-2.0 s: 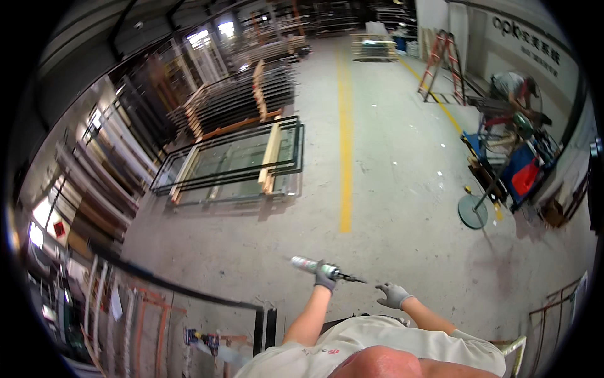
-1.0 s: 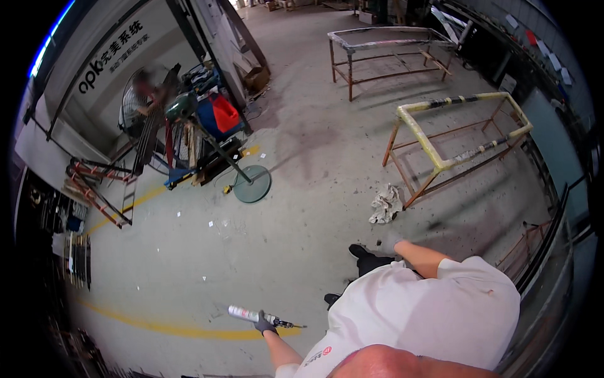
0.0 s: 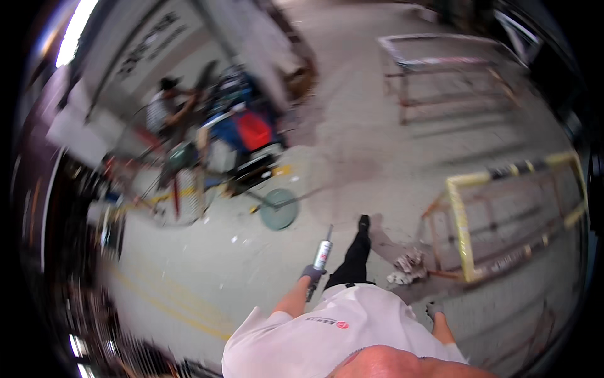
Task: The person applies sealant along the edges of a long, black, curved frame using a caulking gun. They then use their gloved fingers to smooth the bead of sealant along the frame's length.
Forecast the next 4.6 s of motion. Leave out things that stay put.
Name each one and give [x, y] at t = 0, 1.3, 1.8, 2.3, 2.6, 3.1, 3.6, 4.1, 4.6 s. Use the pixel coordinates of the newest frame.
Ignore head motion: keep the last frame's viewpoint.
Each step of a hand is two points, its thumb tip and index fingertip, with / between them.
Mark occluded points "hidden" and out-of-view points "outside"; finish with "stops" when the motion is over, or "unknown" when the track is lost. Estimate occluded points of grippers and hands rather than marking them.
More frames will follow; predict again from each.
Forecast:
caulking gun with white sealant cartridge: [320, 263] [467, 204] [465, 202] [470, 210] [470, 210] hidden hidden hidden hidden
left hand: [331, 270]/[322, 271] [463, 206]/[466, 208] [451, 201]/[463, 204] [472, 209]/[485, 207] [441, 295]/[447, 297] [430, 307]/[436, 306] outside outside outside
right hand: [429, 305]/[429, 307] [382, 313]/[380, 312] [386, 290]/[383, 290] [338, 289]/[332, 286] [330, 340]/[328, 337] [324, 333]/[322, 330] outside outside outside

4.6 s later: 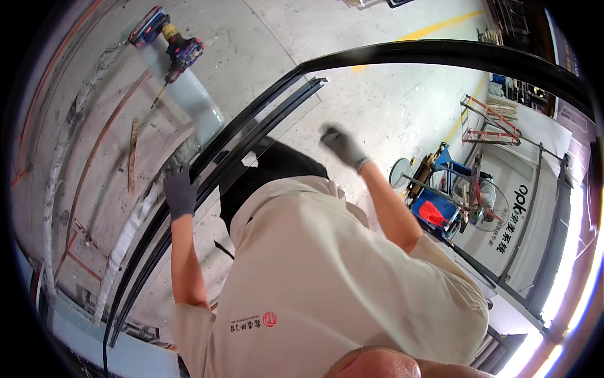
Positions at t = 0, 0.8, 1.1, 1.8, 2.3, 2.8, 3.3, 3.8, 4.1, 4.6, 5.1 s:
left hand: [197, 178]/[185, 166] [185, 187]/[175, 175] [184, 189]/[176, 176] [184, 177]/[180, 170] [182, 121]/[181, 112] [186, 160]/[185, 155] [195, 164]/[196, 163] [189, 166]/[189, 164] [140, 242]/[141, 243] [127, 283]/[120, 280] [126, 287]/[119, 281]
right hand: [325, 143]/[324, 132] [360, 75]/[356, 72] [353, 84]/[354, 77] [375, 74]/[373, 38] [350, 54]/[349, 44] [342, 80]/[351, 58] [249, 142]/[234, 124] [233, 136]/[222, 125] [235, 133]/[211, 120] [204, 168]/[193, 155] [159, 230]/[149, 223]

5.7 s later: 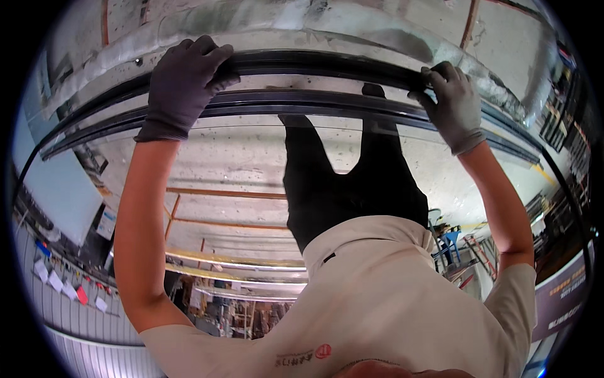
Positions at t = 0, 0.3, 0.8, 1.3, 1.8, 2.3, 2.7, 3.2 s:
left hand: [235, 76]/[228, 47] [181, 80]/[183, 50] [107, 109]/[105, 86] [110, 108]/[108, 88] [115, 92]/[116, 88] [68, 119]/[67, 119] [55, 137]/[52, 128] [54, 131]/[54, 128]
right hand: [418, 93]/[425, 73] [421, 91]/[431, 71] [429, 98]/[434, 72] [292, 76]/[281, 48] [154, 92]/[146, 72] [172, 81]/[163, 57] [184, 80]/[180, 54] [80, 120]/[75, 109]

